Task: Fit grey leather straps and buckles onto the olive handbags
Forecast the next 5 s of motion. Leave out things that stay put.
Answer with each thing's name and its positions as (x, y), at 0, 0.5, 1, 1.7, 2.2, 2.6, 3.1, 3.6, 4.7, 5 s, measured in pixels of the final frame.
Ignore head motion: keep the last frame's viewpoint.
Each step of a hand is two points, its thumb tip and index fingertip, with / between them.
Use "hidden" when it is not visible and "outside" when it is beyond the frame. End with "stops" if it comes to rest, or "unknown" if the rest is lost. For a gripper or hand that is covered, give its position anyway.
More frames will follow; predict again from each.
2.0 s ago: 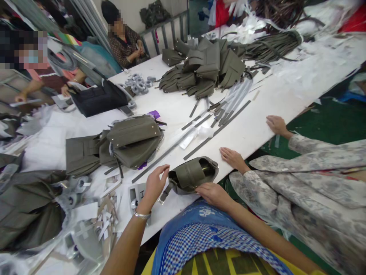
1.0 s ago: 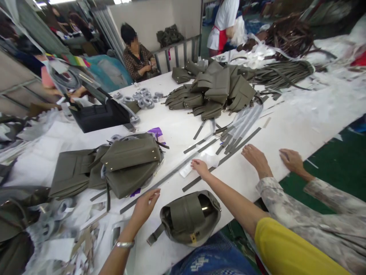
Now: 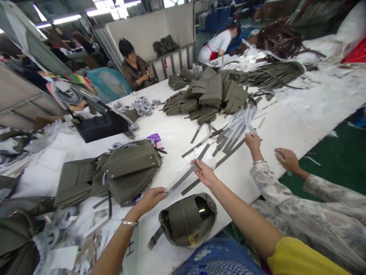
grey leather strap in clear sleeve: (168, 191) (174, 208) (177, 219) (168, 227) (167, 224) (187, 209) (200, 212) (200, 209) (205, 220) (205, 224)
left hand: (168, 194)/(169, 195) (177, 210)/(170, 218) (166, 232)/(175, 219) (159, 239)/(166, 218) (184, 228)/(186, 231) (197, 210)/(196, 218) (207, 214)/(203, 222) (206, 212)/(198, 222) (205, 225)/(201, 226) (204, 224)/(201, 227)
right hand: (197, 158)/(195, 160) (200, 191)/(197, 185) (227, 205)/(220, 200) (214, 214)/(208, 203) (210, 214)/(206, 206) (222, 202)/(216, 194) (216, 217)/(208, 210) (215, 227)/(206, 217) unknown

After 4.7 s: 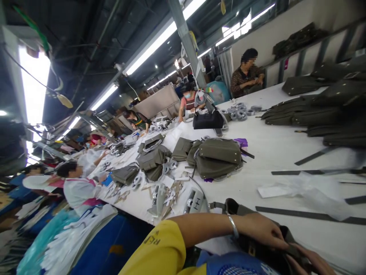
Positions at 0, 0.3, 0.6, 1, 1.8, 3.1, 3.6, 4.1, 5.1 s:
olive handbag with gold buckle: (260, 237) (264, 237) (262, 233) (262, 233) (256, 227) (250, 222) (252, 220) (257, 226) (265, 231)
grey leather strap in clear sleeve: (289, 248) (289, 250) (283, 244) (292, 251) (289, 255) (288, 246) (291, 244) (292, 256) (302, 264)
left hand: (288, 253)/(278, 248) (286, 247)/(280, 248) (289, 243)/(278, 242) (291, 248)/(281, 254) (291, 252)/(281, 254) (289, 253)/(293, 243) (291, 258)/(295, 243) (300, 272)/(292, 252) (287, 259)/(283, 247)

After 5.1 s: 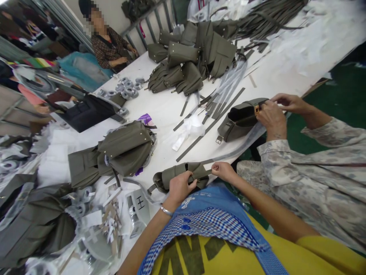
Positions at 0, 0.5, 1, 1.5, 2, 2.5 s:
grey leather strap in clear sleeve: (201, 174) (202, 174) (191, 179) (190, 177) stops
right hand: (213, 171)/(212, 172) (216, 167)/(213, 166) (198, 180)/(198, 178) (198, 177)/(196, 175) stops

